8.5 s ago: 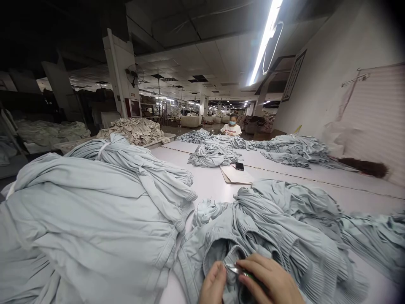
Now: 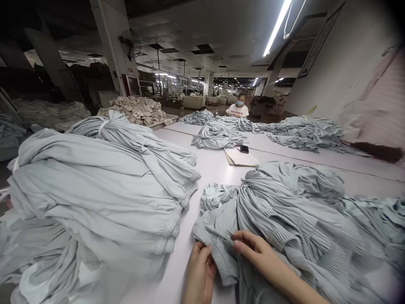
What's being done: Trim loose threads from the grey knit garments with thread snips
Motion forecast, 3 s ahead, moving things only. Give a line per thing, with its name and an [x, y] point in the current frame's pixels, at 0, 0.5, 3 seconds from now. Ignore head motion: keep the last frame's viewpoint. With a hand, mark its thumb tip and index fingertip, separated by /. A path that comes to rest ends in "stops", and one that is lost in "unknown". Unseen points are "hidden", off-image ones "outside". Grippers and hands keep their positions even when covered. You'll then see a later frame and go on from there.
green-handled thread snips: [238, 240] [247, 247] [246, 260]
grey knit garment with ribbed band: [220, 247] [220, 247] [231, 247]
left hand: [213, 245]/[210, 240] [215, 253]/[208, 251] [236, 262]/[239, 254]
right hand: [234, 243]/[232, 245] [243, 246]/[238, 246] [244, 263]/[235, 252]

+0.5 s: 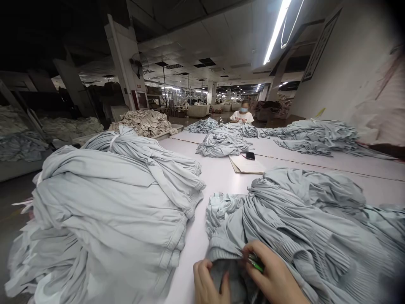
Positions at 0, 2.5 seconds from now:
green-handled thread snips: [254, 263] [252, 276]
grey knit garment with ribbed band: [227, 262] [237, 262]
left hand: [222, 268]/[214, 266] [242, 279]/[246, 270]
right hand: [250, 261]/[245, 260] [250, 279]/[240, 267]

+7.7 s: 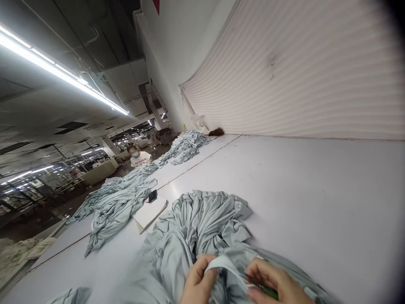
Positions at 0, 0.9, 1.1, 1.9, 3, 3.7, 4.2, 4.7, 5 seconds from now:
green-handled thread snips: hidden [255, 254] [264, 254] [278, 282] [291, 293] hidden hidden outside outside
grey knit garment: [229, 274] [239, 264] [245, 274] [246, 286] [253, 294] [291, 299] [270, 299] [260, 298] [275, 303]
left hand: [218, 263]/[220, 271] [231, 252]/[229, 251] [235, 254]/[230, 256] [230, 257]/[228, 270] [241, 269]/[230, 275] [271, 279]/[276, 272] [243, 282]/[247, 276] [255, 276]/[252, 288] [265, 277]/[262, 283]

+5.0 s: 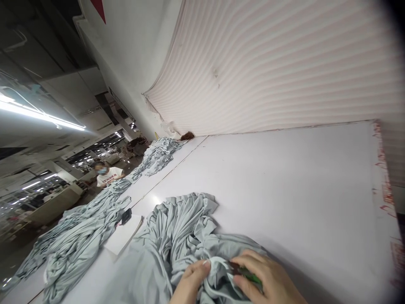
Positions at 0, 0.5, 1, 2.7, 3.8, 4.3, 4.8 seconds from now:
green-handled thread snips: [247, 274] [247, 273] [258, 262] hidden hidden hidden [279, 276]
grey knit garment: [219, 277] [220, 279] [232, 262] hidden [266, 277] [244, 267] [240, 266]
left hand: [210, 259]/[213, 265] [216, 260]/[219, 263] [214, 266]/[220, 251] unknown
right hand: [234, 277]/[228, 269] [236, 276]/[233, 273] [249, 261]/[248, 259] unknown

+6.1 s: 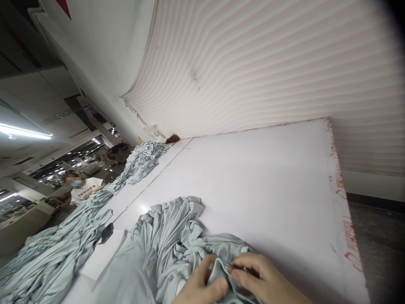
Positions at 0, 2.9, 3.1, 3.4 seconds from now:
green-handled thread snips: [239, 269] hidden hidden [249, 287]
grey knit garment: [223, 275] [223, 285] [226, 284] [221, 284]
left hand: [223, 272]/[219, 268] [205, 279]/[208, 278] [205, 281]/[213, 274] [205, 271]/[210, 270]

